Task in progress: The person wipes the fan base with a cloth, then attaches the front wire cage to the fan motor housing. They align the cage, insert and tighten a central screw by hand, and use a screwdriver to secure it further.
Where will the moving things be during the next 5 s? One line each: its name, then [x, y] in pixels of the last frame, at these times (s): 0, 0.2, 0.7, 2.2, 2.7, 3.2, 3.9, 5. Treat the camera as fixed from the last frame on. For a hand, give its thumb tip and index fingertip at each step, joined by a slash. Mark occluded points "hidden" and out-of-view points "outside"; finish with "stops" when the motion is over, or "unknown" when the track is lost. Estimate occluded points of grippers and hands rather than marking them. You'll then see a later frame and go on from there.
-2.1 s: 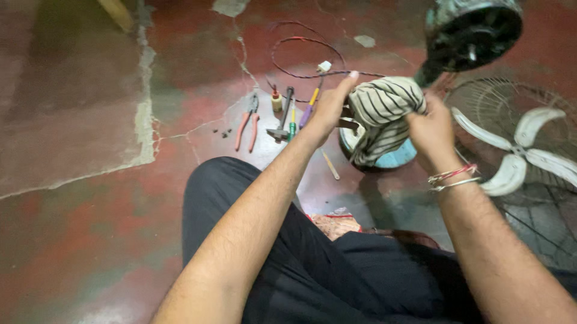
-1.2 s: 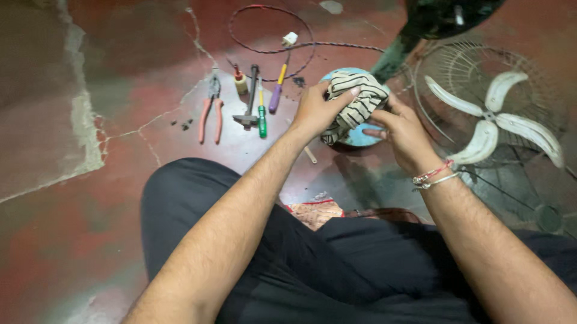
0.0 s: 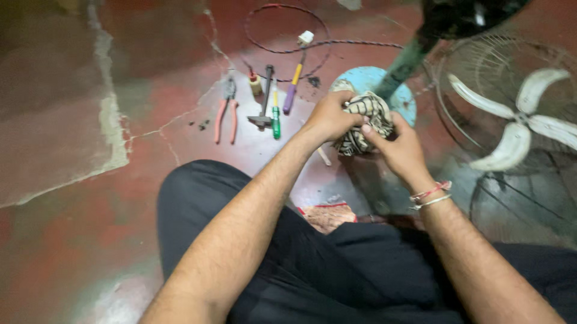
striped cloth: [366, 122] [333, 105] [205, 43] [215, 77] stops
left hand: [363, 120]/[359, 106] [331, 101]/[327, 86] [197, 49]/[190, 37] [366, 113]/[368, 117] [366, 113]/[369, 116] [365, 111]/[368, 115] [380, 108]/[378, 107] [411, 86]/[396, 70]
right hand: [364, 130]/[371, 121] [337, 107]/[342, 98] [215, 72]/[216, 53] [379, 158]/[355, 153] [381, 148]/[348, 155] [378, 146]/[354, 146] [433, 132]/[435, 130] [401, 136]/[414, 119]

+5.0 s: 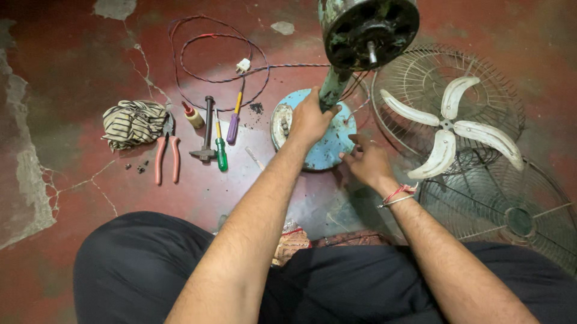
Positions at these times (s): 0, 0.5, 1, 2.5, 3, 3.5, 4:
blue fan stand with motor: [335, 83] [330, 95] stops
left hand: [339, 108]/[324, 94] [333, 119]/[317, 100] [296, 145]/[290, 127] [276, 146]/[271, 143] [278, 150]/[273, 143] [340, 153]/[339, 142] [420, 166]/[414, 147]
right hand: [342, 155]/[352, 137] [342, 148]/[354, 128] [371, 136]/[380, 121] [352, 153]/[362, 137] [374, 141]/[390, 128] [398, 139]/[412, 125] [435, 133]/[451, 131]

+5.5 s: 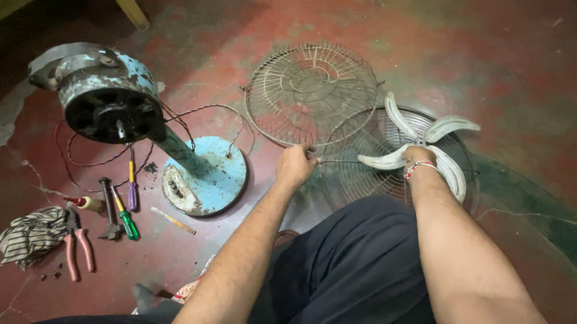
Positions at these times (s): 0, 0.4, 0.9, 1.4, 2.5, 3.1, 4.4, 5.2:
wire fan cage with open center: [311, 95] [311, 95] [308, 91] [305, 88] [337, 61] [308, 96] [223, 151] [147, 97]
left hand: [319, 161]/[313, 150] [298, 147]/[284, 141] [287, 130]/[283, 138] [293, 115]/[297, 116] [259, 114]/[249, 107] [205, 172]/[186, 191] [96, 200]/[97, 215] outside
right hand: [410, 154]/[417, 151] [381, 121]/[396, 120] [332, 133]/[351, 101] [338, 130]/[340, 88] [445, 10]/[437, 2] [428, 2]/[418, 12] [305, 92]/[299, 105] [283, 47]/[279, 85]

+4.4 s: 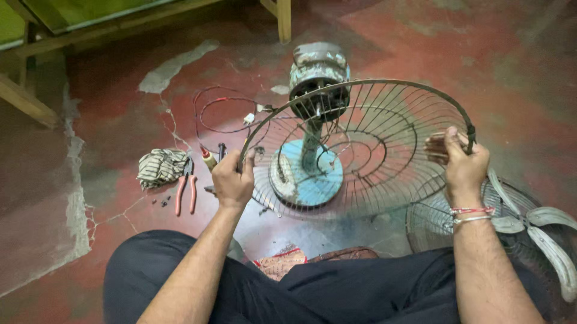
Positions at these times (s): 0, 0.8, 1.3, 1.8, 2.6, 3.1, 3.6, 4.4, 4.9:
wire fan cage with open center: [355, 149] [335, 90] [321, 79] [324, 79] [330, 82] [329, 76] [322, 74] [328, 76] [327, 77]
left hand: [252, 151]/[244, 162] [210, 80]/[201, 75] [206, 99]/[172, 88] [203, 113]/[201, 121] [213, 121]/[219, 120] [204, 98]/[209, 95] [190, 68]/[190, 64] [203, 34]/[201, 30] [207, 19]/[207, 23]
right hand: [452, 127]/[437, 135] [465, 87]/[440, 114] [443, 86]/[419, 109] [449, 89]/[424, 111] [428, 124]/[400, 131] [432, 119]/[432, 125] [406, 124]/[406, 123] [411, 120]/[397, 123] [412, 120]/[389, 126]

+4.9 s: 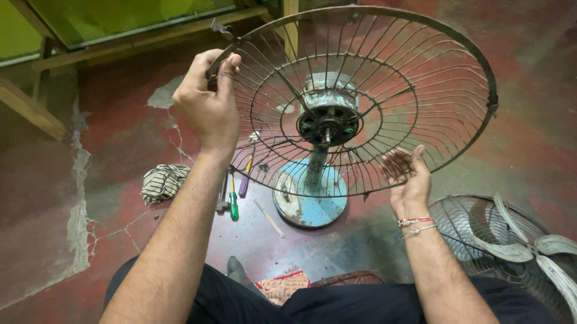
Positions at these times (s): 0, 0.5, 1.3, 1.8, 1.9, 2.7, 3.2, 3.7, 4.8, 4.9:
left hand: [231, 52]/[230, 55] [236, 45]/[233, 43] [231, 56]/[227, 54] [249, 83]/[228, 70] [269, 98]/[260, 96] [305, 115]/[301, 109] [306, 113]/[301, 107] [306, 118]/[297, 114] [247, 49]/[247, 58] [245, 47]/[245, 59]
right hand: [423, 147]/[400, 152] [421, 147]/[399, 155] [427, 139]/[404, 151] [425, 139]/[404, 151] [427, 139]/[405, 151] [426, 136]/[402, 148] [426, 136]/[402, 148] [437, 128]/[415, 142] [372, 26]/outside [417, 54]/outside

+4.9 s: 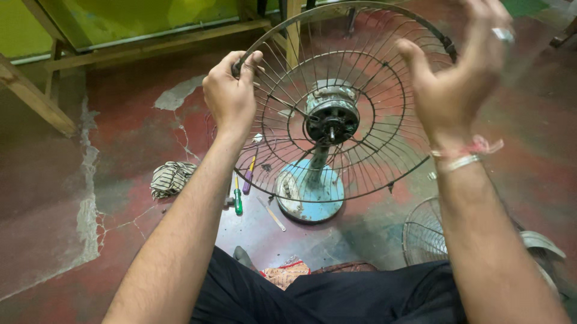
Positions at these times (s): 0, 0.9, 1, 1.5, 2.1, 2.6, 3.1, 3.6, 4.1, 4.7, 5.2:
left hand: [256, 50]/[255, 61] [259, 17]/[250, 27] [260, 15]/[250, 26] [271, 16]/[260, 21] [281, 56]/[255, 39] [318, 138]/[302, 108] [300, 120]/[293, 100] [301, 113]/[300, 106] [305, 114]/[304, 107] stops
right hand: [402, 56]/[462, 10] [385, 148]/[385, 147] [384, 149]/[385, 148] [386, 154]/[387, 153] [381, 156]/[385, 157] [380, 155]/[382, 156] [380, 156]/[381, 157] [381, 150]/[384, 150] [381, 144]/[388, 145] [380, 137]/[395, 140] [368, 142]/[431, 129]

